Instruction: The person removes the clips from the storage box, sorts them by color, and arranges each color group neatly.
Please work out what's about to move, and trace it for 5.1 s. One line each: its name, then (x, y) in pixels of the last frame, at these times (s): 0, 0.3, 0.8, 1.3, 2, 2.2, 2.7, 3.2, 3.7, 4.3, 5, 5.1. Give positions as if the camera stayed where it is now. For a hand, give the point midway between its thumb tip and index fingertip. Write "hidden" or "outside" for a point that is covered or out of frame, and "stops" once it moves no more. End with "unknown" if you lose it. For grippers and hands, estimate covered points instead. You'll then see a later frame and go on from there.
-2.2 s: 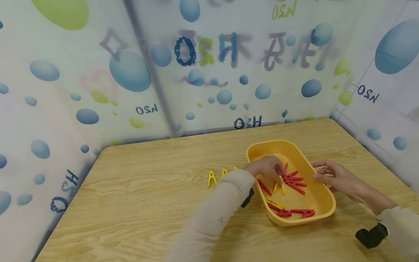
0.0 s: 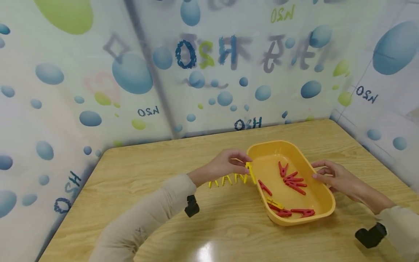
yellow clothespin: (249, 172) (226, 175) (197, 177) (196, 180) (198, 182) stops
left hand: (247, 166) (221, 169) (194, 171) (193, 175) (196, 177) (196, 176) (196, 176) (195, 174) (217, 168) (270, 182) (294, 194) (294, 198)

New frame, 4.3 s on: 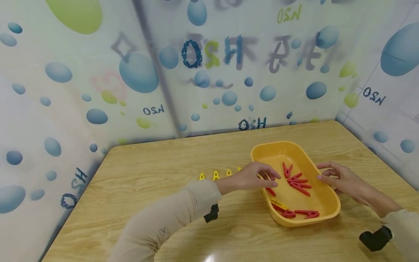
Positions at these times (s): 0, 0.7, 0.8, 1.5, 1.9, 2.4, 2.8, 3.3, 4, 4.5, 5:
yellow clothespin: (280, 205) (280, 205) (280, 205) (276, 201) (284, 196) (286, 198) (288, 199) (291, 199) (293, 186) (271, 182) (227, 187)
left hand: (274, 182) (298, 195) (299, 199) (288, 210) (295, 199) (292, 195) (293, 200) (291, 200) (291, 187) (272, 183) (227, 187)

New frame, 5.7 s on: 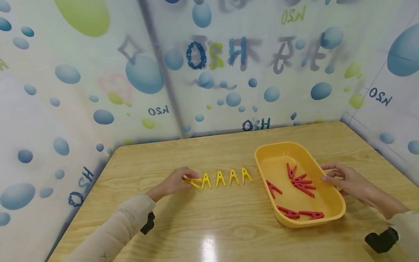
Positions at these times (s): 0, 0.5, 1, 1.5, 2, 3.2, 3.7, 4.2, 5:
left hand: (192, 182) (189, 182) (186, 178) (186, 179) (188, 177) (188, 179) (194, 169) (244, 168) (294, 165)

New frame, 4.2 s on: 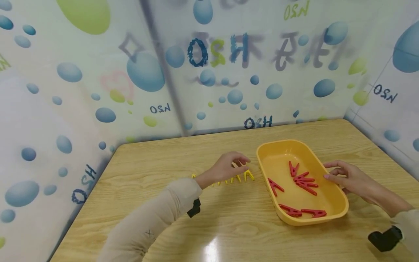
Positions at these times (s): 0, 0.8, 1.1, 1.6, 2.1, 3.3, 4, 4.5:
red clothespin: (293, 169) (293, 169) (293, 169) (293, 169) (294, 170) (293, 172) (291, 164) (273, 164)
left hand: (245, 166) (296, 163) (299, 163) (293, 167) (289, 172) (293, 175) (292, 165) (274, 165)

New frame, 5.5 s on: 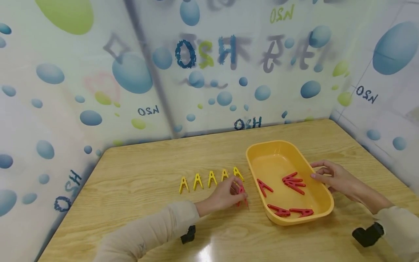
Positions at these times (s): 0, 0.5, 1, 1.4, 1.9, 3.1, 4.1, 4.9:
red clothespin: (295, 186) (295, 186) (295, 186) (295, 186) (295, 186) (295, 186) (287, 191) (288, 197)
left hand: (241, 191) (242, 193) (242, 195) (243, 196) (245, 183) (293, 176) (283, 181) (284, 185)

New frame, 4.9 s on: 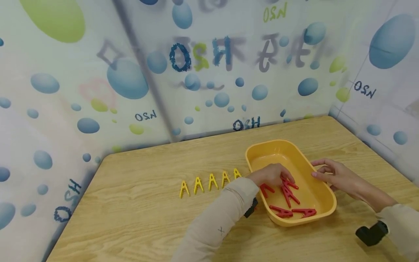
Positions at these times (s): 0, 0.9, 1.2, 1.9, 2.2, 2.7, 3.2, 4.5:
red clothespin: (290, 183) (275, 172) (260, 179) (230, 199) stops
left hand: (284, 184) (274, 175) (258, 181) (229, 200) (227, 202) (227, 196) (226, 200) (225, 199)

